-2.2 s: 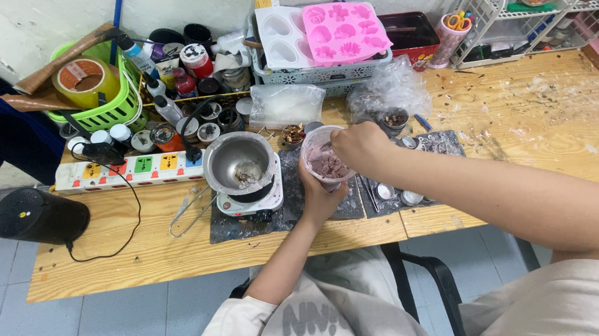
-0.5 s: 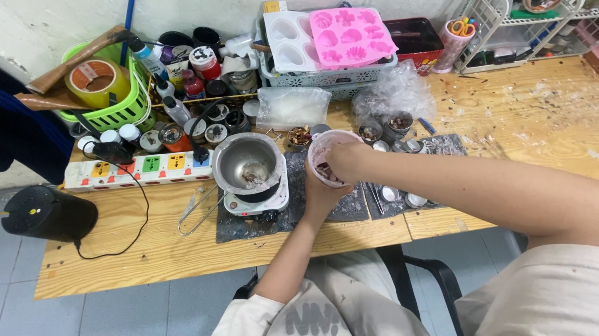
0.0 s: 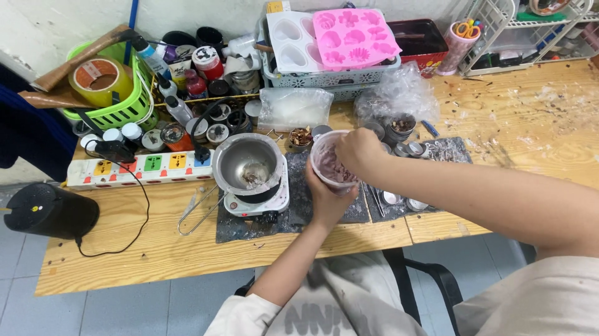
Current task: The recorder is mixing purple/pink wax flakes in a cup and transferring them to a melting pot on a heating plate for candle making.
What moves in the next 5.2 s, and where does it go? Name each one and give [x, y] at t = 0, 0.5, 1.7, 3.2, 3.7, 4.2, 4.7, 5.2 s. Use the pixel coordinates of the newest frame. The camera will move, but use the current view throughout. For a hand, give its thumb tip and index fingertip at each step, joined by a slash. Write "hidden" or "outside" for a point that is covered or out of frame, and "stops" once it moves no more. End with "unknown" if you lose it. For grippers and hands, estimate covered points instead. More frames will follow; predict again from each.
left hand: [358, 187]/[310, 155] [364, 184]/[326, 149] [357, 180]/[316, 150] [357, 183]/[320, 150] [362, 183]/[320, 149] [360, 181]/[320, 149] [355, 185]/[315, 150] [360, 181]/[317, 153]
right hand: [354, 156]/[357, 154] [349, 159]/[352, 157] [351, 161]/[352, 158] [339, 165]/[339, 162] [350, 159]/[352, 158] [345, 155]/[346, 152] [347, 156]/[343, 143] [360, 158]/[361, 145]

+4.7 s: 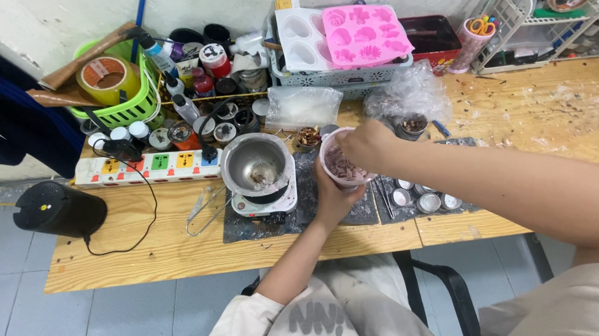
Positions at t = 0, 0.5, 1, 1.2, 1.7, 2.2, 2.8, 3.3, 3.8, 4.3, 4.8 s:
pink plastic cup: [345, 159] [346, 160] [350, 162] [351, 163] [347, 163] [347, 164] [351, 170] [354, 170] [352, 172] [363, 173] [345, 138]
left hand: [366, 185]/[325, 148] [372, 181]/[328, 152] [377, 183]/[333, 147] [375, 186]/[335, 150] [376, 183]/[336, 147] [373, 184]/[333, 149] [368, 198]/[341, 147] [372, 193]/[339, 148] [364, 202]/[341, 149] [376, 204]/[350, 151] [369, 193]/[337, 107]
right hand: [358, 155]/[354, 141] [372, 157]/[372, 144] [361, 160]/[363, 156] [357, 171]/[360, 167] [366, 157]/[366, 154] [349, 160]/[354, 160] [351, 169]/[353, 165] [356, 166]/[336, 161] [348, 177]/[350, 171] [362, 180]/[362, 171] [359, 140]/[345, 110]

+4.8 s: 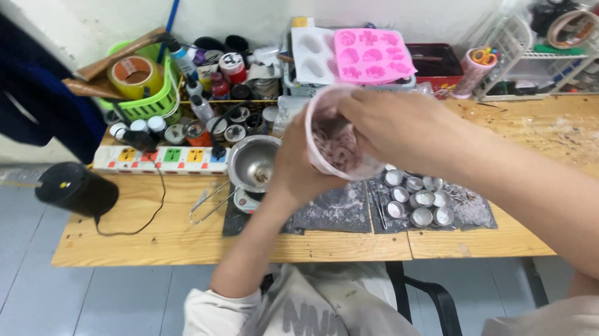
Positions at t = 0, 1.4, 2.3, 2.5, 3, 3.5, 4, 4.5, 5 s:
pink plastic cup: [344, 133] [219, 123] [224, 126] [233, 129] [236, 126] [237, 126] [228, 122] [232, 121] [226, 122]
metal fork: [335, 124] hidden [262, 134] [254, 124] [245, 127] [251, 136] [255, 138] [260, 140] [264, 141]
left hand: [363, 185]/[340, 104] [234, 131]/[256, 112] [235, 133]/[241, 112] [239, 145]/[229, 104] [239, 152]/[227, 104] [241, 155]/[230, 105] [241, 132]/[262, 120] [242, 131]/[267, 123] [235, 129]/[253, 121]
right hand: [357, 133]/[346, 107] [292, 146]/[275, 126] [285, 139]/[272, 117] [277, 136]/[261, 108] [284, 143]/[258, 116] [291, 147]/[260, 125] [289, 156]/[271, 132] [299, 150]/[280, 126] [291, 147]/[273, 119]

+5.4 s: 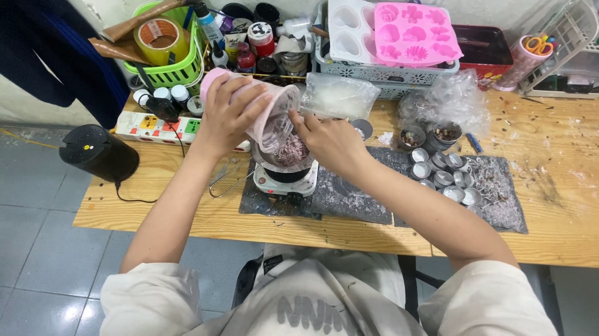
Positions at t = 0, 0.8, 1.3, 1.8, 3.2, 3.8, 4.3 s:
pink plastic cup: [254, 106] [248, 101] [258, 109] [265, 110] [264, 105] [413, 112] [373, 160]
metal fork: [284, 121] [294, 120] [287, 115] [293, 121] [301, 104] [412, 106] [378, 158]
left hand: [261, 118]/[269, 100] [253, 113]/[280, 107] [263, 121]/[259, 87] [269, 136]/[271, 85] [281, 127]/[285, 85] [419, 163]/[393, 78] [391, 186]/[350, 154]
right hand: [317, 136]/[294, 108] [321, 144]/[294, 120] [326, 140]/[302, 110] [320, 129]/[299, 98] [332, 127]/[315, 97] [472, 128]/[458, 96] [404, 160]/[402, 149]

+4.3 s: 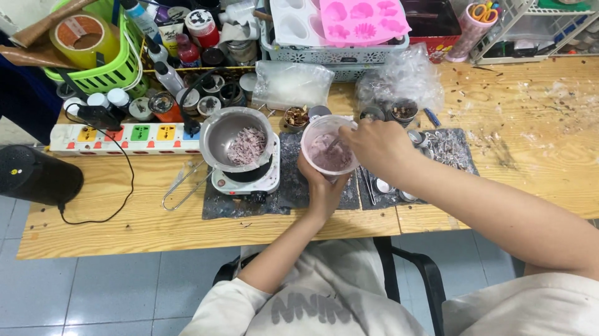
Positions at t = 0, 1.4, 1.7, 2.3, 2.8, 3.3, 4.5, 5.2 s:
left hand: [351, 170]/[307, 143] [353, 168]/[304, 140] [351, 170]/[300, 137] [356, 169]/[311, 135] [352, 170]/[305, 137] [354, 172]/[301, 139] [352, 183]/[326, 132] [354, 171]/[317, 136]
right hand: [359, 144]/[356, 132] [348, 144]/[350, 141] [350, 134]/[354, 130] [341, 144]/[344, 142] [346, 160]/[348, 149] [346, 165]/[349, 156] [350, 172]/[350, 163] [340, 161]/[345, 151]

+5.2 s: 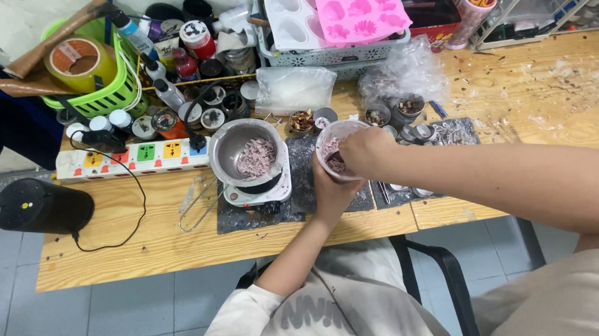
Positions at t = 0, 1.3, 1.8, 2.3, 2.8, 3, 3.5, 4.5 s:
metal fork: hidden hidden [347, 160] [344, 145] [336, 151] [335, 155] hidden hidden
left hand: [371, 175]/[330, 142] [371, 184]/[337, 141] [369, 177]/[330, 142] [363, 176]/[320, 144] [364, 179]/[321, 144] [364, 176]/[316, 148] [365, 178]/[319, 145] [368, 180]/[327, 141]
right hand: [354, 165]/[358, 154] [354, 167]/[357, 164] [368, 156]/[370, 150] [368, 152]/[367, 140] [362, 158]/[361, 151] [355, 165]/[359, 157] [351, 173]/[355, 158] [362, 173]/[360, 168]

